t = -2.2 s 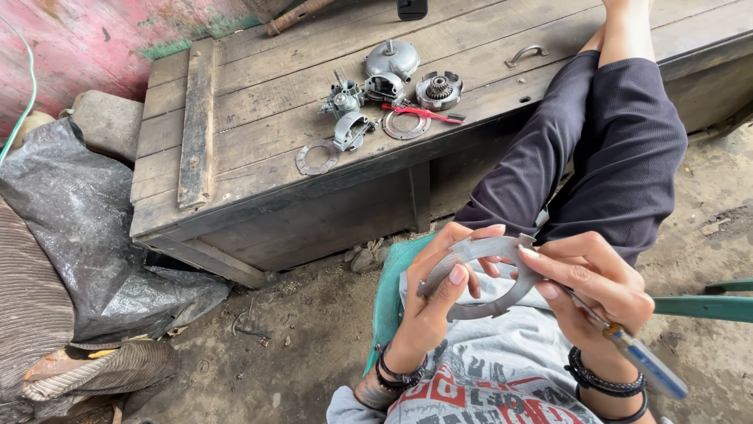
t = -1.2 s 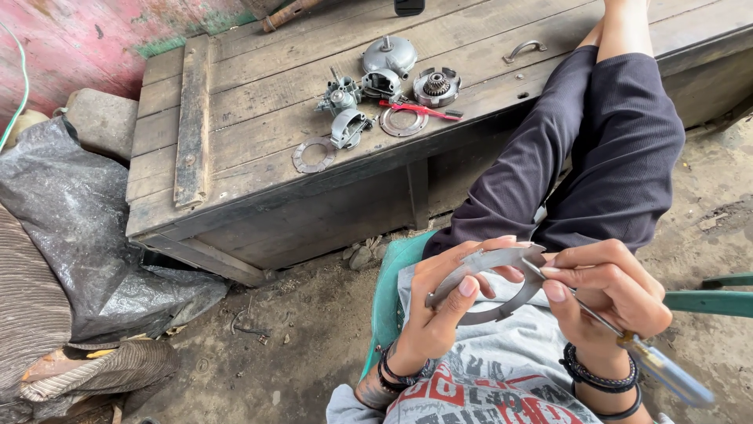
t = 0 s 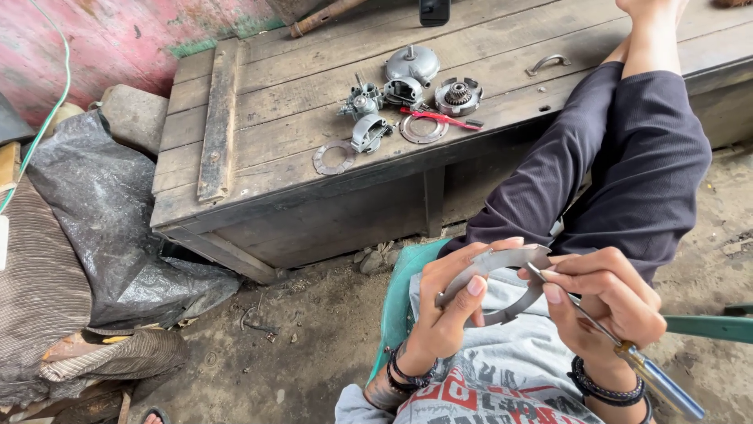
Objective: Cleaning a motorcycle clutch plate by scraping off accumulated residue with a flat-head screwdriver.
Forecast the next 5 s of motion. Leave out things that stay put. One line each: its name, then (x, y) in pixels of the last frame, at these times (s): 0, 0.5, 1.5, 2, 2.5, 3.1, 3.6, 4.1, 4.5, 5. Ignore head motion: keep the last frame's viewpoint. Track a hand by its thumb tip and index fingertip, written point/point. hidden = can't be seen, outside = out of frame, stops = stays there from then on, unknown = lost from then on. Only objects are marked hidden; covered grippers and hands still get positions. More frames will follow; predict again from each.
silver tabbed clutch plate ring: (493, 284) (491, 283) (420, 308) (433, 302) (443, 300) (476, 290) (511, 288) (513, 282) (511, 285) (501, 285)
blue-handled flat-head screwdriver: (616, 340) (614, 345) hidden hidden hidden (620, 340) (641, 351) (643, 345) (640, 347) (626, 350)
left hand: (482, 277)/(514, 246) (480, 277)/(513, 250) (374, 294)/(399, 247) (388, 276)/(408, 231) (397, 291)/(422, 243) (463, 299)/(497, 262) (501, 291)/(540, 258) (498, 285)/(536, 256) (498, 285)/(534, 258) (490, 286)/(528, 259)

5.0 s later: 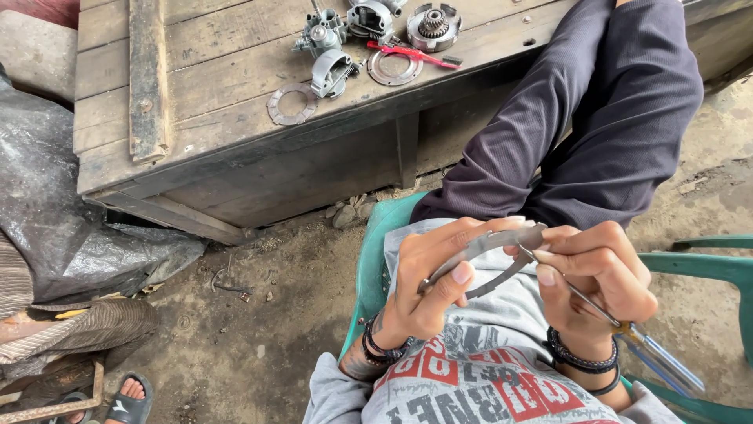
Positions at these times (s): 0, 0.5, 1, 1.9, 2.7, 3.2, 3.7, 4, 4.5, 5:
blue-handled flat-head screwdriver: (613, 319) (629, 317) (618, 321) (619, 324) (625, 325) (624, 325) (619, 328) (620, 328) stops
right hand: (548, 261)/(552, 260) (567, 256)/(570, 256) (546, 264)/(553, 262) (559, 260)/(565, 260) (570, 257)/(570, 257) (571, 253)/(571, 254) (562, 261)/(567, 258) (566, 262)/(570, 259) (571, 257)/(575, 259) (557, 268)/(564, 266)

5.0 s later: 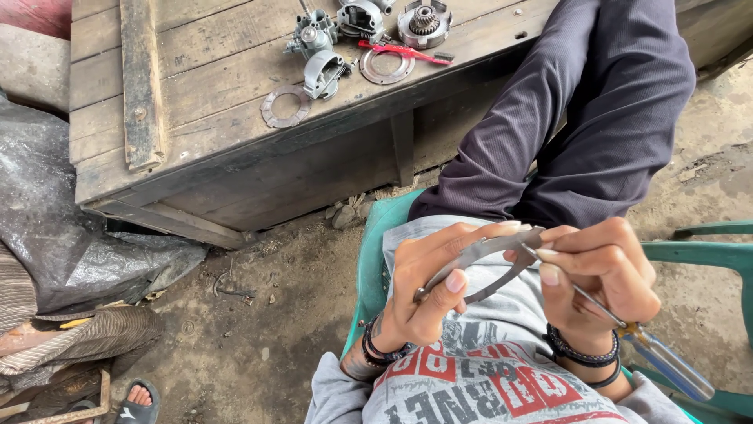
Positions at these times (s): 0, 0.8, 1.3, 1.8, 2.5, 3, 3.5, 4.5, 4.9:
silver tabbed clutch plate ring: (480, 264) (483, 259) (483, 259) (484, 259) (483, 263) (492, 265) (488, 265) (477, 229) (479, 220)
blue-handled flat-head screwdriver: (619, 322) (624, 317) (626, 319) (624, 319) (626, 324) (642, 323) (628, 326) (698, 264) (680, 266)
left hand: (463, 271)/(510, 233) (467, 264)/(511, 225) (467, 264)/(510, 222) (467, 262)/(511, 224) (468, 268)/(516, 231) (472, 274)/(518, 234) (470, 271)/(514, 234) (432, 205)/(479, 169) (428, 205)/(475, 168)
right hand: (550, 262)/(558, 260) (555, 253)/(562, 255) (549, 258)/(556, 260) (552, 251)/(559, 256) (551, 265)/(559, 268) (567, 262)/(573, 262) (553, 267)/(564, 264) (672, 208)/(654, 221) (648, 213)/(629, 222)

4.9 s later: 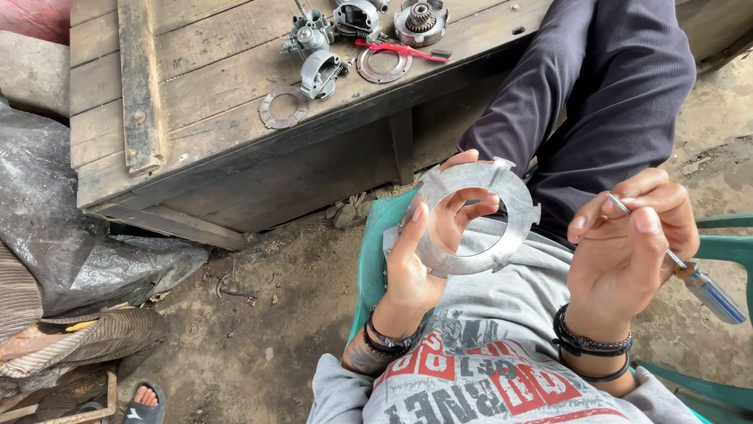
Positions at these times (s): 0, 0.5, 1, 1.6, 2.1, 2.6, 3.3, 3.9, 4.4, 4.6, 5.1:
silver tabbed clutch plate ring: (473, 218) (477, 220) (478, 222) (481, 223) (487, 230) (489, 239) (490, 243) (483, 243) (500, 253) stops
blue-handled flat-head screwdriver: (676, 260) (672, 260) (669, 261) (661, 263) (612, 282) (613, 284) (620, 287) (613, 286) (635, 293) (636, 295) (636, 300)
left hand: (422, 203)/(468, 165) (423, 204)/(474, 162) (428, 207)/(482, 162) (429, 206)/(485, 162) (444, 216)/(505, 178) (455, 241)/(515, 175) (460, 235)/(521, 197) (456, 242)/(519, 204) (462, 251)/(531, 214) (463, 255)/(531, 214) (471, 254)/(532, 214)
right hand: (644, 207)/(625, 216) (633, 209)/(614, 221) (628, 212)/(605, 221) (617, 214)/(597, 224) (551, 224)/(550, 222) (546, 226)/(545, 226) (544, 231)/(547, 237) (529, 232)/(534, 235) (576, 240)/(579, 238) (576, 238)/(579, 239) (577, 232)/(578, 237)

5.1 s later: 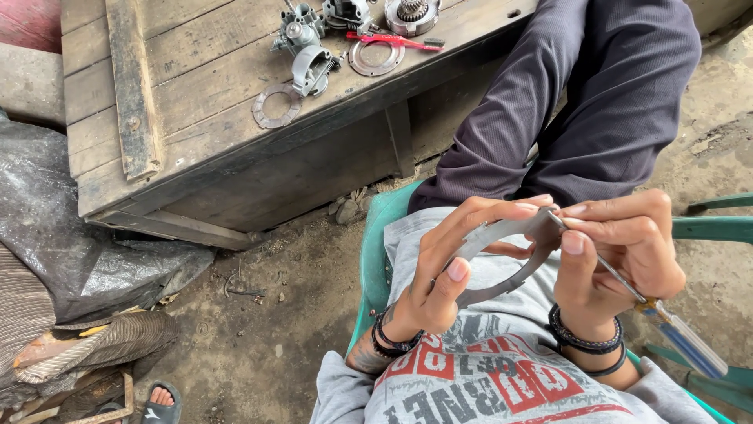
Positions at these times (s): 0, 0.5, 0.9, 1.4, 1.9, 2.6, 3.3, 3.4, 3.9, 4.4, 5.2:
silver tabbed clutch plate ring: (497, 256) (493, 259) (476, 258) (469, 263) (473, 271) (483, 250) (440, 271) (440, 273) (447, 272) (452, 268) (440, 254)
blue-handled flat-head screwdriver: (638, 296) (648, 290) (635, 287) (624, 296) (615, 261) (574, 177) (573, 289) (578, 291) (605, 297) (579, 298) (564, 304)
left hand: (461, 257)/(526, 211) (451, 252)/(530, 206) (438, 253)/(518, 205) (432, 263)/(517, 211) (445, 284)/(519, 208) (452, 257)/(500, 190) (416, 301)/(477, 219) (418, 304)/(478, 226) (439, 309)/(483, 234) (447, 308)/(489, 232) (413, 271)/(458, 208)
right hand: (575, 227)/(577, 231) (593, 227)/(595, 231) (582, 224)/(592, 226) (569, 237)/(576, 232) (577, 223)/(579, 219) (573, 171)/(546, 172) (514, 235)/(518, 225) (519, 233)/(522, 225) (531, 240)/(535, 242) (501, 243)/(511, 243) (511, 236)/(524, 234)

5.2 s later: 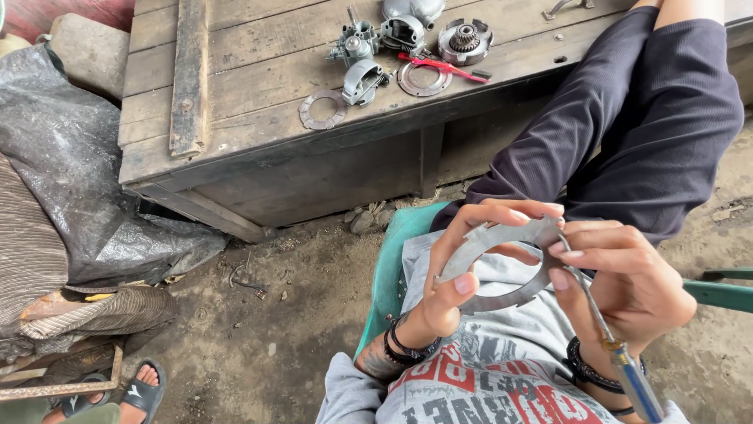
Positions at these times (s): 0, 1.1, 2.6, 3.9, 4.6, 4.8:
silver tabbed clutch plate ring: (499, 263) (508, 266) (515, 268) stops
blue-handled flat-head screwdriver: (605, 333) (634, 326) (643, 322) (635, 334) (634, 331) (644, 328)
left hand: (474, 274)/(519, 223) (474, 264)/(524, 226) (511, 281)/(547, 218) (507, 298)/(555, 244) (458, 302)/(546, 243) (468, 311)/(550, 245)
right hand: (557, 261)/(571, 260) (571, 265)/(578, 263) (578, 261)/(570, 252) (564, 270)/(573, 270) (554, 271)/(562, 274) (566, 264)/(573, 268)

